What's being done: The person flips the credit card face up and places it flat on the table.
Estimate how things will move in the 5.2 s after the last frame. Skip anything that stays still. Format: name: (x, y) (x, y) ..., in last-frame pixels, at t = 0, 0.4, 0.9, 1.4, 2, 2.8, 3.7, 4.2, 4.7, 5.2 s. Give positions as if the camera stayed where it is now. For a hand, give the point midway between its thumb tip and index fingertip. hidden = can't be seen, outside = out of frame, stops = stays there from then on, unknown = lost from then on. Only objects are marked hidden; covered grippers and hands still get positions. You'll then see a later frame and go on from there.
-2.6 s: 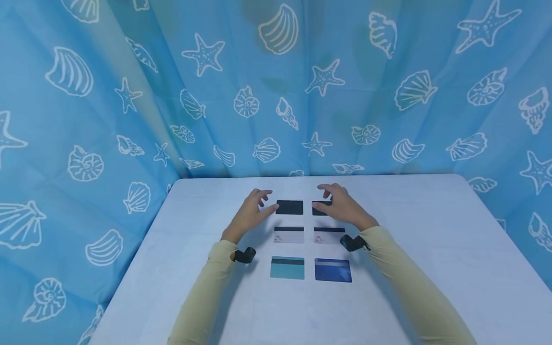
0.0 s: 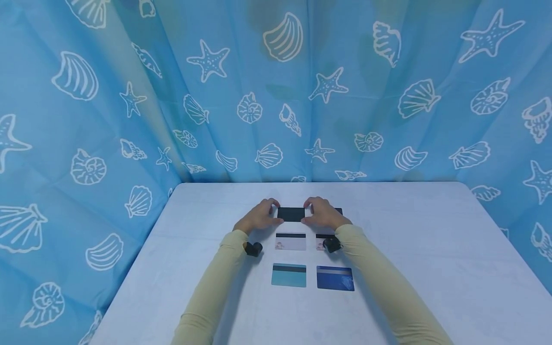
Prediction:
left hand: (285, 211) (285, 211) (286, 211) (286, 212) (287, 212) (294, 210) (303, 210) stops

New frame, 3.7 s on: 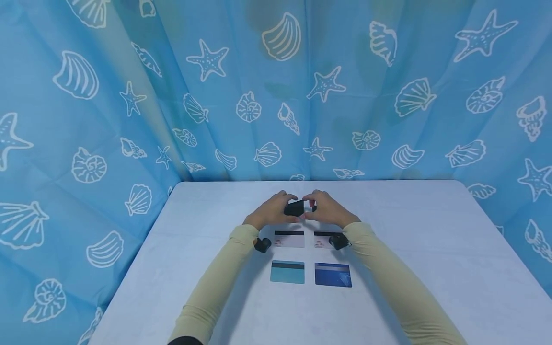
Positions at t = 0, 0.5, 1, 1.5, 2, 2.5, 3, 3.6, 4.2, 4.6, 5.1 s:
left hand: (302, 208) (304, 208) (305, 207) (303, 205) (303, 204) (304, 204) (304, 202) (301, 200) (292, 202) (289, 202) (287, 204)

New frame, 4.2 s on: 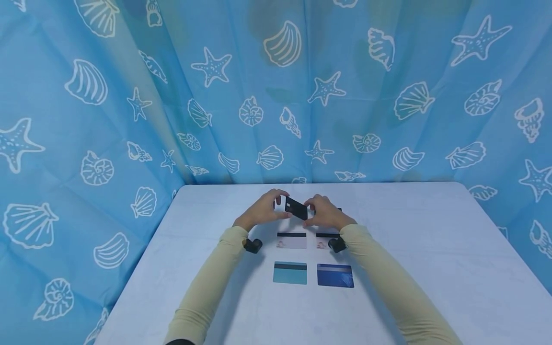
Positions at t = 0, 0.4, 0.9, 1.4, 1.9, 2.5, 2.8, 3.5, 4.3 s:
left hand: (294, 204) (291, 204) (289, 206) (288, 209) stops

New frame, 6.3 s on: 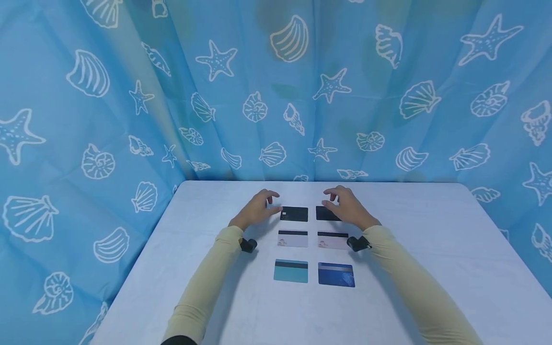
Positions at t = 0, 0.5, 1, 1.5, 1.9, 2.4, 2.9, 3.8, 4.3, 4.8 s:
left hand: (285, 201) (298, 200) (310, 205) (316, 208) (318, 210) stops
right hand: (325, 197) (338, 198) (343, 202) (343, 208) (342, 210) stops

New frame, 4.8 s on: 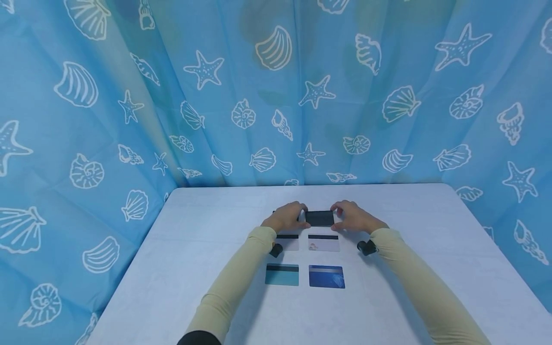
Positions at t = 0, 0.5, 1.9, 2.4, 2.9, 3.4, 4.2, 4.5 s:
left hand: (312, 216) (315, 215) (329, 213) stops

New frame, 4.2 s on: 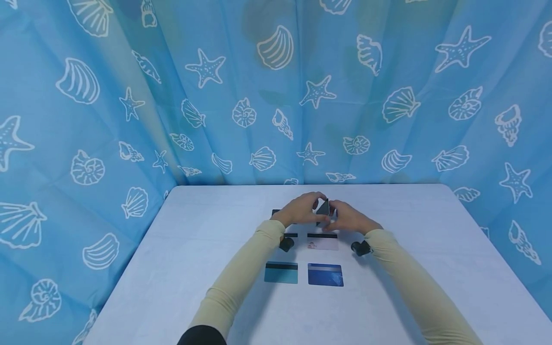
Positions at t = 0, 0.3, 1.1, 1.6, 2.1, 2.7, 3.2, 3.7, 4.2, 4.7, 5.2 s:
left hand: (330, 208) (329, 208) (328, 206) (324, 204) (322, 204) (319, 205) (317, 207) (314, 210) (314, 212) stops

